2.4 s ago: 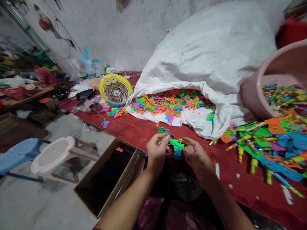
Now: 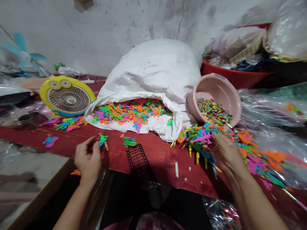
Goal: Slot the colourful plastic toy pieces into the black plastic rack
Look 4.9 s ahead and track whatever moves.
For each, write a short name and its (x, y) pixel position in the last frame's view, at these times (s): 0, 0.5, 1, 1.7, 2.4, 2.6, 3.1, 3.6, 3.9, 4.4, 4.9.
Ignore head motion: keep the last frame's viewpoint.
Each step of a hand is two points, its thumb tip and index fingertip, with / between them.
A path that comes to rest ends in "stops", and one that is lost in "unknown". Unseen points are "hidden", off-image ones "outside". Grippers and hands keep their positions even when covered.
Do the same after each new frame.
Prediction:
black plastic rack: (138, 161) (138, 161) (138, 161) (138, 161) (138, 161) (136, 161) (136, 160) (137, 161) (137, 161) (135, 155) (136, 154)
blue and pink toy gun: (203, 137) (164, 144) (146, 155) (149, 144) (157, 138) (155, 137) (144, 132) (139, 135) (135, 138) (137, 137) (139, 140)
left hand: (98, 142)/(94, 137) (153, 156)/(154, 153) (141, 148)/(141, 153) (106, 146)/(106, 141) (121, 150)/(118, 141) (133, 148)/(126, 138) (132, 146)/(133, 145) (131, 148)/(132, 150) (131, 148)/(132, 149) (132, 145)/(123, 127) (138, 133)/(142, 130)
right hand: (211, 131)/(208, 134) (170, 144)/(170, 141) (159, 158)/(159, 149) (153, 153)/(154, 151) (152, 147)/(158, 148) (151, 146)/(156, 146) (143, 139)/(146, 142) (139, 141)/(140, 143) (138, 142)/(141, 145) (139, 144)/(138, 144) (139, 144)/(139, 143)

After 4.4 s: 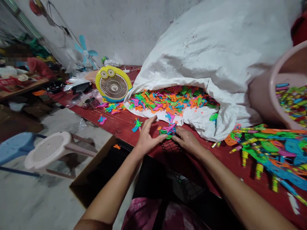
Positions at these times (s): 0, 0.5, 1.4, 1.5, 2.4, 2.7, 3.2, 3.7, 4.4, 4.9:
black plastic rack: (171, 148) (173, 145) (216, 152) (222, 154) (252, 162) (229, 158) (230, 159) (220, 154) (209, 151) (213, 154)
blue and pink toy gun: (170, 128) (173, 132) (171, 123) (173, 123) (178, 131) (176, 132) (173, 133) (170, 134) hidden hidden
green toy gun: (166, 134) (169, 137) hidden hidden (177, 136) (176, 136) (175, 136) (173, 136) (172, 135) (171, 134)
orange and green toy gun: hidden hidden hidden hidden (227, 138) (235, 135) (242, 140) (205, 140) (205, 150) (197, 142)
left hand: (168, 136)/(159, 117) (175, 125)/(180, 123) (174, 126)/(176, 118) (173, 126)/(176, 119) (185, 137)/(190, 121) (181, 132)/(183, 131) (182, 136)/(179, 135) (178, 144)/(179, 137) (178, 136)/(177, 138) (178, 135)/(174, 138)
right hand: (172, 136)/(171, 136) (173, 136)/(171, 134) (180, 154)/(175, 139) (179, 154)/(175, 140) (231, 140)/(226, 135) (240, 143)/(232, 137) (248, 143)/(244, 139) (206, 143)/(205, 136) (217, 143)/(212, 134) unknown

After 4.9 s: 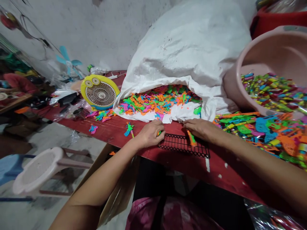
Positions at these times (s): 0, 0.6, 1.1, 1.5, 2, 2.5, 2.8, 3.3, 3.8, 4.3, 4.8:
black plastic rack: (183, 144) (181, 142) (184, 142) (184, 142) (185, 143) (184, 142) (186, 143) (190, 155) (192, 152) (193, 156) (183, 147)
orange and green toy gun: (184, 136) (175, 130) (175, 130) (168, 137) (162, 135) (161, 134) (158, 134) (164, 135) stops
orange and green toy gun: hidden hidden hidden hidden hidden hidden hidden hidden hidden (213, 128) (188, 134)
left hand: (165, 132)/(163, 136) (165, 131)/(161, 136) (169, 131)/(163, 135) (167, 131)/(164, 134) (168, 138)/(163, 134) (161, 137)/(163, 135) (161, 137)/(164, 135) (167, 138)/(174, 136) (170, 138)/(178, 125) (171, 138)/(179, 132) (170, 138)/(178, 131)

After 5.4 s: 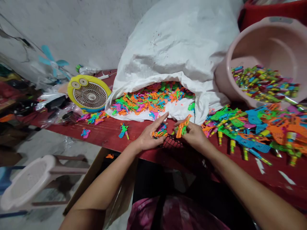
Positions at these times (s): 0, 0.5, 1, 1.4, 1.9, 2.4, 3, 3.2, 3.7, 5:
black plastic rack: (177, 146) (172, 145) (177, 147) (181, 149) (185, 152) (189, 153) (189, 152) (189, 152) (183, 150) (195, 152)
orange and green toy gun: (182, 127) (171, 128) (166, 129) (165, 128) stops
pink and orange toy gun: (207, 130) (207, 130) (207, 130) (207, 130) (203, 133) (202, 134) (205, 146) (202, 138) (195, 132) (171, 140)
left hand: (168, 138)/(169, 114) (168, 139)/(169, 114) (172, 136)/(172, 124) (167, 132)/(170, 129) (166, 130)/(170, 129) (167, 130)/(169, 130) (166, 129)/(169, 130) (167, 130)/(169, 129) (167, 130)/(169, 130) (166, 128)/(165, 133)
right hand: (178, 132)/(175, 128) (170, 132)/(168, 132) (167, 135)/(165, 134) (168, 134)/(166, 136) (201, 133)/(196, 129) (212, 132)/(202, 126) (209, 136)/(198, 134) (212, 136)/(202, 129) (195, 136)/(199, 132) (170, 145)/(175, 151)

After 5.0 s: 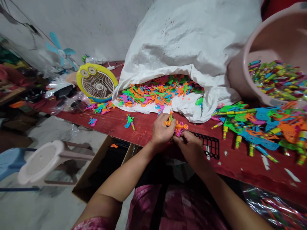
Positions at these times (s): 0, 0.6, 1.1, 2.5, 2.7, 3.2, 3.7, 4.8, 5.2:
black plastic rack: (201, 144) (199, 143) (199, 141) (197, 137) (195, 138) (197, 138) (198, 141) (183, 136) (175, 142)
blue and pink toy gun: hidden hidden hidden (164, 121) (164, 121) hidden hidden (172, 122) hidden
orange and green toy gun: (166, 123) (167, 124) (167, 126) (165, 125) (164, 126) hidden hidden (165, 126) (160, 121)
orange and green toy gun: (170, 118) (170, 118) (171, 121) (168, 121) (168, 123) (171, 126) (172, 127) (168, 123) (165, 121)
pink and orange toy gun: (180, 129) (177, 129) (175, 127) (171, 127) (169, 128) hidden hidden (170, 130) (161, 130)
left hand: (173, 120)/(172, 124) (175, 118)/(173, 124) (181, 132)/(173, 121) (179, 129)/(164, 107) (180, 130)/(175, 108) (174, 126)/(180, 123) (175, 127)/(182, 125) (173, 135)/(162, 126) (164, 132)/(162, 124)
right hand: (176, 136)/(181, 143) (174, 137)/(176, 141) (173, 137)/(171, 139) (169, 138)/(166, 137) (168, 138)/(164, 136) (172, 139)/(167, 137) (231, 116)/(227, 113) (195, 129)/(190, 126) (180, 124)/(177, 121)

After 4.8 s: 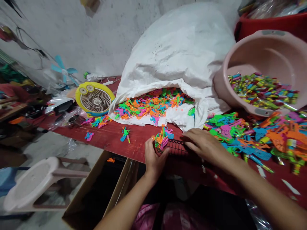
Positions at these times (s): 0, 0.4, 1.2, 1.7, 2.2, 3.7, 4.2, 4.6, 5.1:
black plastic rack: (177, 148) (170, 155) (165, 158) (163, 159) (162, 162) (153, 157) (144, 152) (147, 148) (142, 144)
blue and pink toy gun: (166, 134) hidden hidden hidden hidden hidden (154, 126) (154, 125) (153, 131)
orange and green toy gun: (159, 139) (154, 134) (159, 132) (157, 133) (157, 132) (156, 131) (154, 133) (153, 130) (149, 133)
orange and green toy gun: (162, 135) (159, 133) (163, 131) (161, 131) (161, 130) (153, 131) (152, 132) (150, 130) (147, 132)
pink and orange toy gun: (163, 143) (155, 143) (163, 139) (161, 139) (160, 140) (151, 134) (150, 132) (148, 131) (145, 132)
blue toy gun: (170, 135) (169, 131) (170, 130) (170, 130) (170, 130) (170, 129) (173, 142) (167, 144) (175, 143)
left hand: (167, 148)/(156, 138) (158, 144)/(157, 136) (156, 147)/(155, 136) (156, 146)/(156, 142) (156, 144)/(156, 142) (156, 138)/(156, 132) (155, 137)/(156, 135) (155, 137)/(154, 135) (154, 138)/(152, 137)
right hand: (187, 141)/(183, 137) (174, 136)/(172, 132) (163, 142)/(161, 143) (161, 143)/(158, 141) (160, 143)/(156, 141) (178, 132)/(175, 131) (182, 143)/(179, 144) (172, 142)/(167, 143) (179, 147)/(174, 143)

